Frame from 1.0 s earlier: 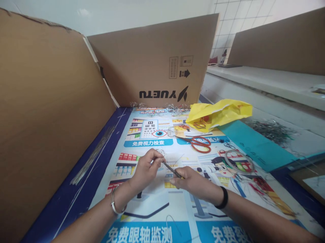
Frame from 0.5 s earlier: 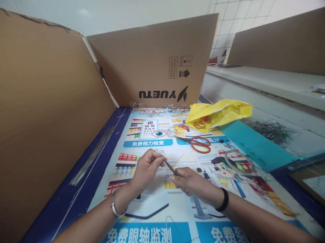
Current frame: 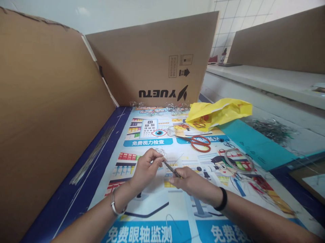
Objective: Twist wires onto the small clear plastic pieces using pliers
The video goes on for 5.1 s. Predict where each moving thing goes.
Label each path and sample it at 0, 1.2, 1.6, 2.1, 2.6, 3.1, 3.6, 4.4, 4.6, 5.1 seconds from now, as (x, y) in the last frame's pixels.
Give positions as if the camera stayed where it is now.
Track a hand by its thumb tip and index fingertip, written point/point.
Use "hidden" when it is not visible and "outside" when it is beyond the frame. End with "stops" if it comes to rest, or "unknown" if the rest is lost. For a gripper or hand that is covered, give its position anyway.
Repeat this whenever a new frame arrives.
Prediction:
pliers with yellow handles: (175, 172) (176, 170) (175, 170) (174, 175) (175, 179) (174, 179) (173, 178) (172, 176) (172, 178) (173, 174)
right hand: (169, 180)/(181, 184) (170, 176)/(182, 181) (168, 177)/(177, 182) (165, 181)/(173, 188) (165, 182)/(173, 189) (165, 185)/(174, 191) (165, 185)/(176, 191) (167, 182)/(176, 190) (167, 183)/(175, 192) (169, 179)/(177, 186)

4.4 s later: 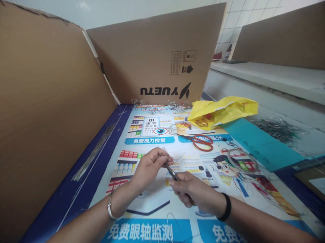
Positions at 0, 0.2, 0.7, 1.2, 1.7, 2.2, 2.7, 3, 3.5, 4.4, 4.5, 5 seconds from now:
right hand: (169, 180)/(178, 189) (169, 181)/(177, 191) (170, 178)/(178, 185) (170, 176)/(179, 185) (170, 177)/(177, 187) (170, 178)/(178, 189) (170, 177)/(179, 189) (169, 180)/(176, 189) (169, 182)/(176, 190) (168, 182)/(176, 190) (168, 180)/(175, 189) (170, 174)/(179, 184)

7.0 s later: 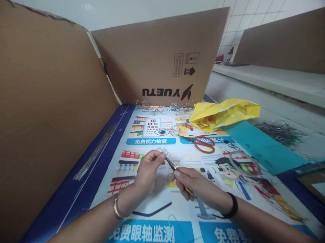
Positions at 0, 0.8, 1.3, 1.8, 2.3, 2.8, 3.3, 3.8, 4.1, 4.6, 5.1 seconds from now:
pliers with yellow handles: (175, 169) (175, 170) (176, 172) (175, 173) (176, 173) (176, 172) (176, 172) (176, 175) (177, 176) (180, 176) (181, 165)
left hand: (165, 154)/(164, 160) (165, 155)/(163, 161) (167, 155)/(166, 157) (167, 155)/(163, 159) (165, 153)/(163, 157) (166, 154)/(165, 158) (166, 156)/(165, 159) (166, 156)/(163, 159) (165, 157)/(163, 161) (164, 153)/(162, 156) (170, 160)/(167, 163)
right hand: (174, 171)/(172, 182) (174, 174)/(172, 182) (173, 179)/(175, 186) (171, 181)/(176, 186) (171, 178)/(178, 187) (173, 176)/(179, 186) (173, 178)/(178, 185) (170, 183)/(176, 188) (170, 184)/(177, 188) (180, 183)/(186, 185) (177, 169)/(183, 174)

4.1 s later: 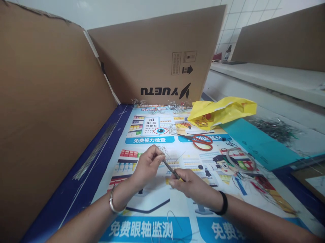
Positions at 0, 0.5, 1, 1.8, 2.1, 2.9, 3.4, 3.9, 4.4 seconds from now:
pliers with yellow handles: (175, 173) (178, 173) (179, 163) (181, 158) (182, 155) (183, 154) stops
cluster of bent silver wire: (161, 149) (161, 149) (161, 149) (161, 149) (161, 149) (161, 149) (162, 149) (167, 150) (170, 149)
left hand: (164, 156)/(161, 159) (162, 152)/(160, 155) (168, 158)/(165, 161) (155, 144)/(156, 148) (151, 143)/(152, 142) (159, 144)/(162, 143) (159, 145)/(159, 147) (164, 149)/(161, 151) (165, 149)/(164, 151)
right hand: (168, 182)/(175, 185) (178, 181)/(184, 182) (175, 167)/(181, 171) (178, 161)/(184, 167) (179, 157)/(185, 163) (179, 156)/(186, 162) (179, 156)/(186, 161) (181, 157)/(185, 160) (182, 155)/(186, 159)

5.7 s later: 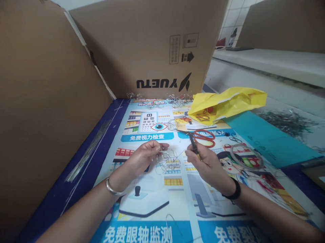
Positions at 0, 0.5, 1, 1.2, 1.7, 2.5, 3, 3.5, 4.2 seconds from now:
pliers with yellow handles: (194, 146) (191, 151) (190, 153) (189, 152) (189, 152) (189, 152) (190, 152) (191, 152) (183, 158)
cluster of bent silver wire: (168, 160) (168, 162) (166, 164) (166, 163) (166, 163) (169, 165) (169, 165) (171, 166) (171, 171)
left hand: (161, 148)/(159, 151) (163, 149)/(159, 151) (163, 150)/(158, 152) (162, 150)/(159, 152) (162, 150)/(159, 152) (163, 151)/(160, 152) (164, 153)/(162, 155) (165, 154)/(163, 157) (170, 159)/(167, 162)
right hand: (187, 151)/(189, 157) (185, 157)/(187, 162) (183, 157)/(186, 163) (183, 157)/(186, 163) (183, 157)/(187, 163) (183, 157)/(186, 162) (183, 157)/(186, 162) (184, 158)/(184, 163) (176, 165)/(179, 169)

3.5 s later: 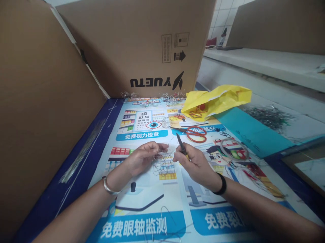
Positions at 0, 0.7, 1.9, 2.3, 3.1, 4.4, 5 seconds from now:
pliers with yellow handles: (182, 147) (175, 152) (173, 154) (179, 152) (178, 150) (166, 160) (165, 154)
cluster of bent silver wire: (164, 161) (164, 165) (162, 164) (163, 164) (162, 160) (156, 164) (155, 160)
left hand: (159, 150)/(157, 153) (163, 154)/(161, 157) (160, 152)/(161, 152) (159, 151)/(158, 152) (160, 152)/(159, 153) (162, 157)/(162, 155) (162, 145)/(160, 147)
right hand: (176, 153)/(176, 158) (169, 159)/(172, 163) (167, 160)/(169, 163) (171, 160)/(170, 163) (172, 158)/(170, 163) (160, 166)/(164, 168) (157, 164)/(163, 165)

